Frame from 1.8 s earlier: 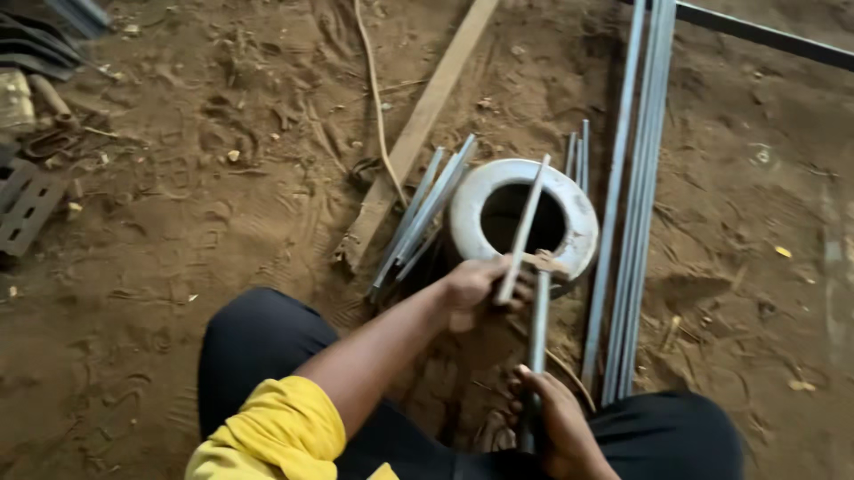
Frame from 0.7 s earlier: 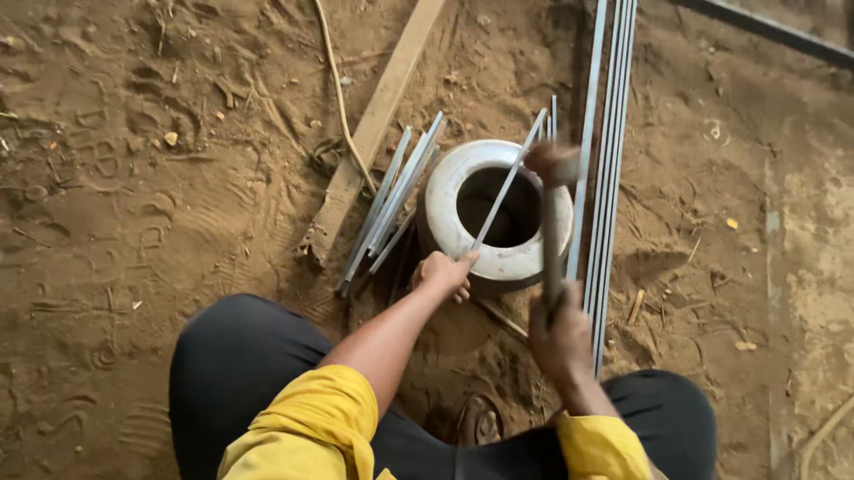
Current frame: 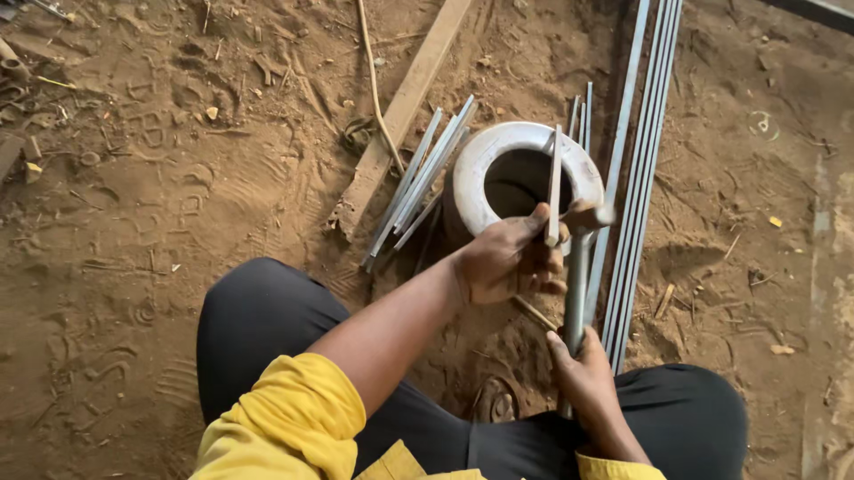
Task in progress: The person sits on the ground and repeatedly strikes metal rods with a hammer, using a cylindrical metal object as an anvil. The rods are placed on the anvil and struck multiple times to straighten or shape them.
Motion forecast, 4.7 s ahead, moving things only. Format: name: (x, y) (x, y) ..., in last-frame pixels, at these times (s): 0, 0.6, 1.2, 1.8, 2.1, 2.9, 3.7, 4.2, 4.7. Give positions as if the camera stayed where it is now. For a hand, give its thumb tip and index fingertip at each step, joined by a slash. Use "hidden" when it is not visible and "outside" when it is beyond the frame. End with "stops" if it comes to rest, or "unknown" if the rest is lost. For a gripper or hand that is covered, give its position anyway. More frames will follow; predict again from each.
metal-handled hammer: (576, 293) (574, 306) (622, 239) (642, 116) (543, 194) (575, 277) (583, 305) (594, 309) (593, 295)
short square metal rod: (555, 187) (539, 183) (511, 183) (480, 205) (481, 221) (546, 191) (585, 156) (620, 182) (598, 156)
left hand: (536, 207)/(558, 240) (538, 218)/(559, 244) (474, 245)/(480, 274) (443, 273)/(442, 308) (455, 271)/(453, 298) (472, 229)/(468, 222) (567, 193)/(590, 218) (572, 220)/(602, 244) (560, 195)/(607, 221)
right hand: (555, 334)/(567, 337) (548, 335)/(558, 344) (583, 303)/(595, 304) (581, 194)/(603, 190) (539, 242)/(556, 232) (541, 313)/(565, 302) (556, 348)/(577, 342) (563, 330)/(578, 325) (565, 339)/(577, 334)

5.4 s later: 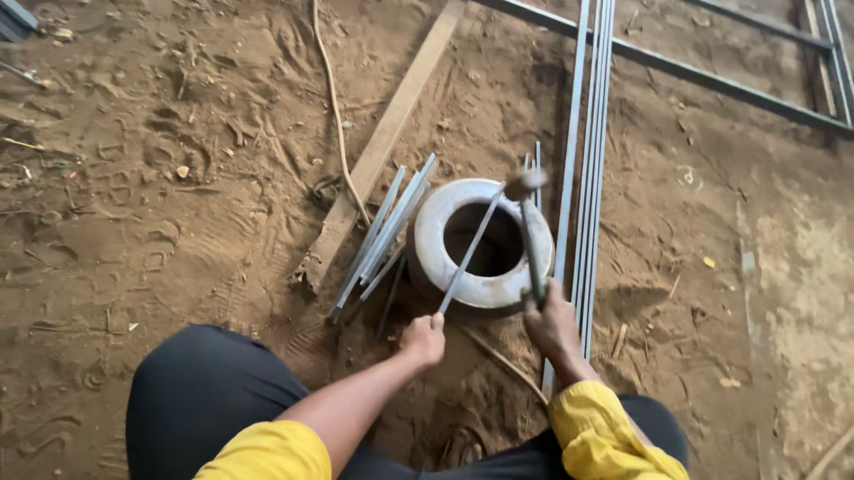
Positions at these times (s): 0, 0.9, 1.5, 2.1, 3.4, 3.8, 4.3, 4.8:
metal-handled hammer: (531, 243) (508, 328) (491, 320) (503, 342) (562, 280) (527, 234) (560, 251) (524, 327)
short square metal rod: (468, 256) (533, 175) stops
short square metal rod: hidden hidden (387, 223) (479, 242) (475, 225) (475, 240) (484, 234) (435, 165)
left hand: (439, 312)/(436, 329) (399, 240)/(398, 232) (371, 240)/(365, 247) (463, 263)/(482, 287) (446, 277)/(451, 300) (446, 296)/(442, 318) (467, 302)/(459, 298) (433, 215)/(455, 239)
right hand: (526, 290)/(541, 283) (500, 342)/(508, 339) (478, 358)/(488, 358) (493, 369)/(498, 380) (525, 350)/(546, 345) (515, 289)/(537, 282) (533, 303)/(547, 307) (509, 370)/(510, 377)

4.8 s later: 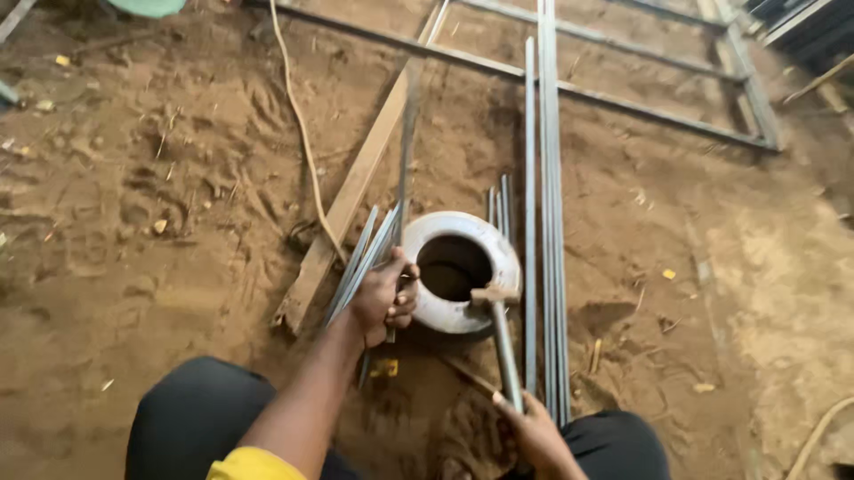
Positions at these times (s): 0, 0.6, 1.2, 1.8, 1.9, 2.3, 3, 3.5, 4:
metal-handled hammer: (504, 349) (496, 354) (497, 356) (495, 348) (504, 322) (528, 191) (492, 344) (529, 325) (515, 338)
short square metal rod: (403, 200) (435, 266) (426, 255) (438, 264) (423, 274) (422, 274) (529, 257) stops
short square metal rod: hidden hidden hidden hidden hidden hidden (350, 261) (360, 248) (442, 256)
left hand: (404, 248)/(428, 270) (424, 272)/(454, 281) (423, 268)/(447, 285) (436, 290)/(453, 300) (423, 317)/(434, 322) (393, 347)/(399, 350) (333, 318)/(314, 299) (345, 292)/(333, 297) (428, 316)/(437, 319)
right hand: (494, 394)/(496, 401) (487, 393)/(494, 405) (486, 393)/(496, 402) (486, 390)/(493, 390) (493, 381)/(502, 371) (501, 256)/(526, 242) (496, 394)/(496, 397) (507, 371)/(512, 368) (505, 376)/(507, 381)

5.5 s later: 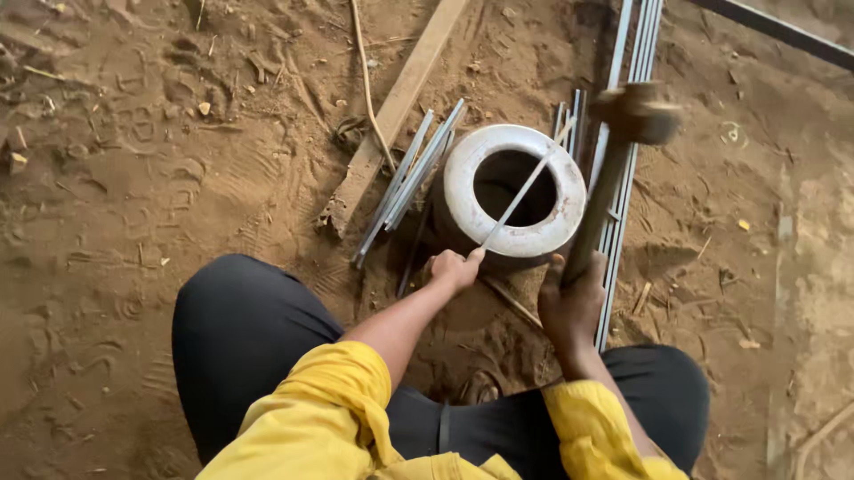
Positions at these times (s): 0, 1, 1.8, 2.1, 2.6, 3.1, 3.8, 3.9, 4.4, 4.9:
metal-handled hammer: (600, 193) (579, 251) (583, 189) (572, 269) (570, 274) (569, 271) (568, 280) (569, 280) (570, 266) (531, 191)
short square metal rod: (524, 189) (556, 188) (506, 226) (534, 204) (557, 121) (526, 197) (531, 188) (531, 185) (508, 202) (472, 200)
left hand: (483, 251)/(464, 268) (543, 209)/(560, 235) (454, 298)/(450, 290) (516, 268)/(510, 266) (501, 207)/(516, 225) (516, 218)/(536, 228) (527, 205)/(559, 221) (524, 204)/(563, 218) (501, 216)/(521, 232) (440, 243)/(435, 258)
right hand: (556, 264)/(572, 264) (543, 301)/(556, 303) (569, 235)/(582, 241) (552, 307)/(557, 321) (556, 310)/(563, 324) (557, 306)/(558, 321) (562, 302)/(553, 312) (562, 302)/(552, 311) (553, 302)/(559, 311) (525, 238)/(545, 234)

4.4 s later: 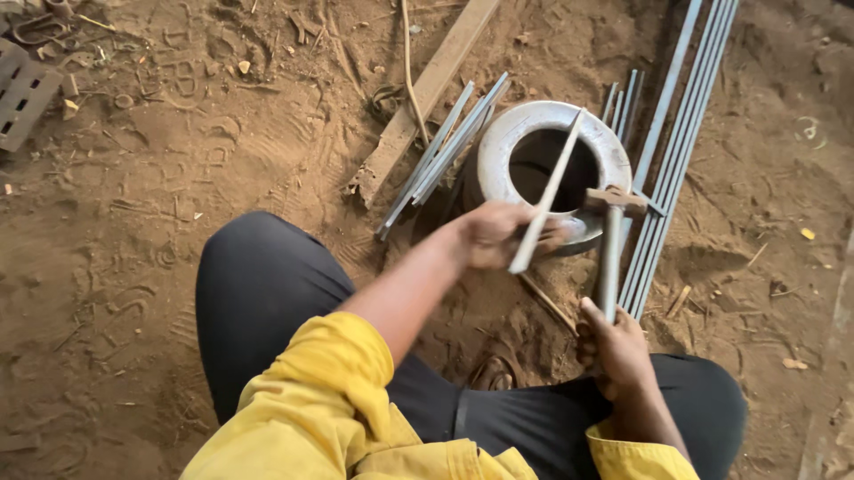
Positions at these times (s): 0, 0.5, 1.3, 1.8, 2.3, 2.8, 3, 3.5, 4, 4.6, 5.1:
metal-handled hammer: (610, 267) (576, 181) (607, 156) (565, 145) (590, 195) (605, 295) (598, 291) (595, 301) (600, 302) (587, 223) (636, 278)
short square metal rod: (550, 191) (511, 187) (472, 189) (472, 187) (481, 192) (569, 186) (579, 167) (568, 167) (574, 168) (564, 151) (545, 205)
left hand: (540, 206)/(560, 225) (472, 229)/(465, 243) (432, 237)/(428, 237) (433, 243)/(425, 240) (442, 249)/(439, 246) (557, 187)/(583, 199) (561, 182)/(583, 204) (560, 195)/(606, 209) (556, 204)/(592, 222) (525, 216)/(509, 244) (527, 239)/(534, 248)
right hand: (587, 303)/(591, 313) (564, 231)/(586, 229) (584, 208)/(592, 219) (553, 205)/(570, 207) (560, 239)/(565, 252) (585, 330)/(593, 350) (582, 330)/(586, 347) (586, 324)/(572, 334) (575, 326)/(578, 336) (583, 281)/(602, 272) (586, 327)/(602, 327)

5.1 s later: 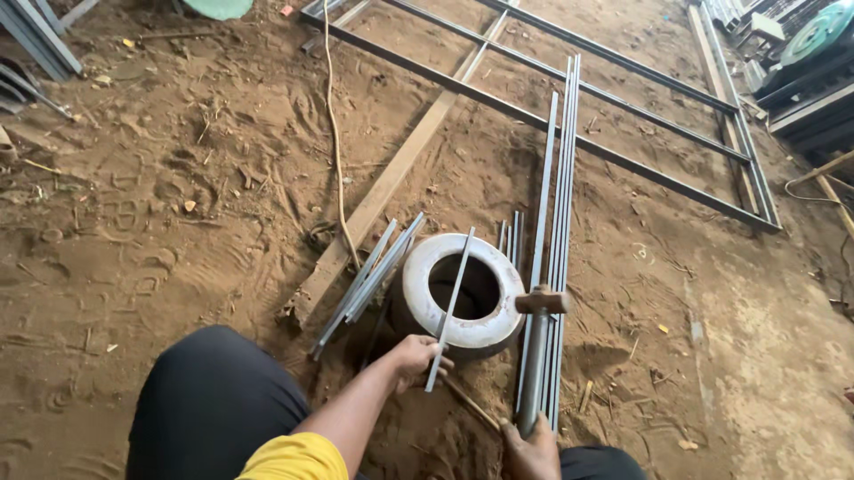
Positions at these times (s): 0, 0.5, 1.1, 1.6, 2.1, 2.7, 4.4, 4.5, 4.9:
metal-handled hammer: (534, 363) (510, 370) (516, 283) (516, 306) (516, 309) (504, 283) hidden hidden (498, 372)
short square metal rod: (451, 307) (468, 275) (442, 295) (471, 271) (468, 274) (461, 287) (516, 246) stops
short square metal rod: hidden hidden hidden hidden hidden hidden (379, 264) (389, 254) (459, 284)
left hand: (440, 338)/(447, 346) (453, 288)/(475, 300) (417, 342)/(417, 359) (461, 282)/(482, 294) (453, 290)/(478, 302) (440, 324)/(431, 351) (371, 291)/(363, 298) (387, 283)/(378, 289) (429, 335)/(419, 345)
right hand: (502, 416)/(515, 414) (492, 412)/(504, 417) (501, 335)/(507, 334) (501, 356)/(520, 357) (500, 357)/(512, 357) (495, 335)/(509, 338) unknown

